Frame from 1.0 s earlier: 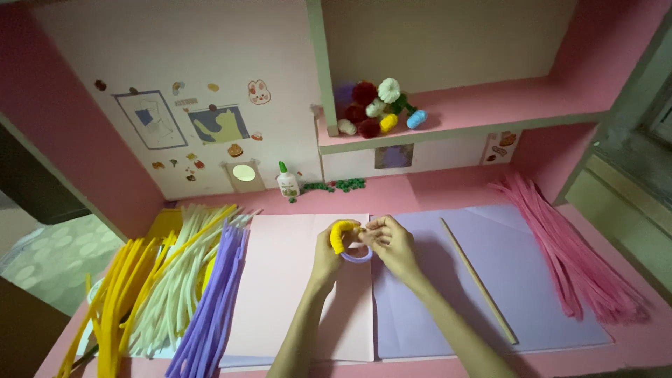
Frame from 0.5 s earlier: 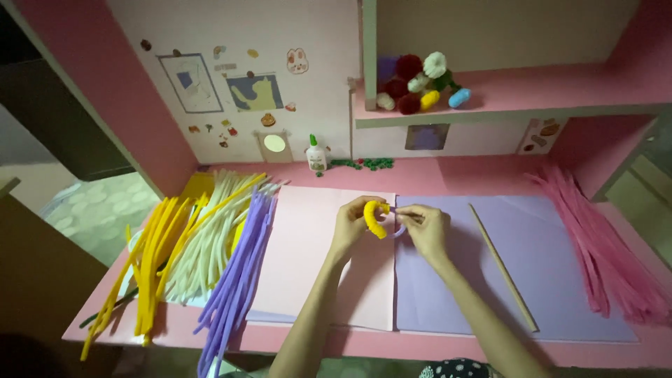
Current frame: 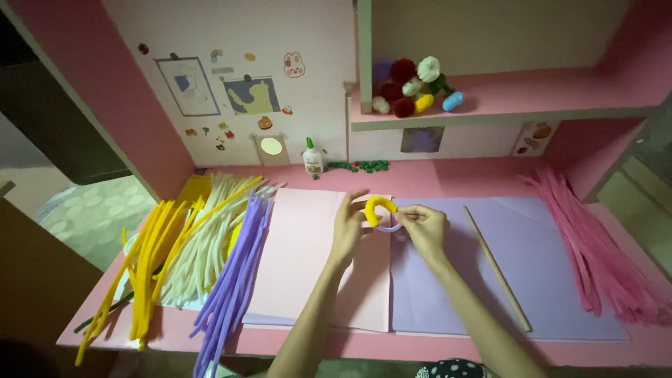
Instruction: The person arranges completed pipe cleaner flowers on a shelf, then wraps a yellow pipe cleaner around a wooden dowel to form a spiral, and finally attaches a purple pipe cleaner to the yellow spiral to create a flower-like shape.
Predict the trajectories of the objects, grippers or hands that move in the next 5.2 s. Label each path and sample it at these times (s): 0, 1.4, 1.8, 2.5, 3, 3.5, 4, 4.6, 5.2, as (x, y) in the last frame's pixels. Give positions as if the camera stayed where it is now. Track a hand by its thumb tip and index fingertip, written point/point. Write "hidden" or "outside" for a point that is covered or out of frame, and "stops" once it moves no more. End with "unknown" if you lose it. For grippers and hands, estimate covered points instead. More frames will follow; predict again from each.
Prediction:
yellow pipe cleaner spiral: (375, 203) (373, 205) (380, 207) (379, 205) (378, 204) (382, 202) (381, 205) (382, 211) (390, 245)
purple pipe cleaner: (390, 229) (390, 226) (392, 226) (385, 229) (385, 228) (389, 227) (386, 229) (386, 235) (398, 262)
left hand: (370, 210)/(369, 189) (370, 207)/(368, 202) (376, 211)/(376, 205) (380, 212)/(374, 199) (378, 208)/(376, 198) (374, 206)/(375, 197) (379, 209)/(380, 199) (374, 209)/(374, 206) (385, 230)/(389, 227)
right hand: (397, 217)/(397, 210) (399, 213)/(396, 209) (400, 210)/(398, 209) (399, 214)/(400, 210) (399, 213)/(399, 212) (403, 212)/(403, 212) (397, 215)/(398, 212) (394, 214)/(394, 212) (382, 224)/(376, 242)

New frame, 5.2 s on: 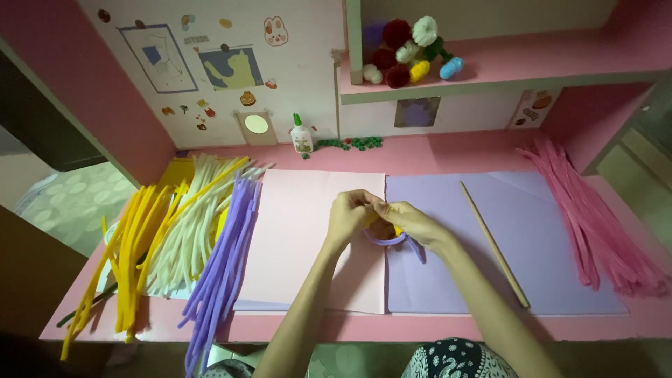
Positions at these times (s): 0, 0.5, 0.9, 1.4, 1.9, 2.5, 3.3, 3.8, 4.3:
yellow pipe cleaner spiral: (382, 225) (378, 220) (383, 221) (393, 221) (395, 213) (397, 211) (376, 212) (375, 214) (379, 189)
purple pipe cleaner: (391, 242) (399, 228) (385, 200) (381, 199) (417, 231) (419, 230) (361, 252) (362, 249) (366, 232)
left hand: (377, 209)/(381, 206) (369, 192)/(371, 193) (356, 184)/(355, 187) (333, 185)/(334, 179) (386, 203)/(389, 202) (372, 194)/(378, 196) (386, 199)/(388, 194) (381, 200)/(380, 206) (370, 193)/(371, 195)
right hand: (374, 203)/(368, 222) (375, 205)/(371, 217) (376, 208)/(372, 214) (378, 205)/(376, 216) (395, 181)/(387, 214) (387, 193)/(380, 201) (387, 204)/(381, 210) (394, 188)/(391, 203) (403, 183)/(396, 194)

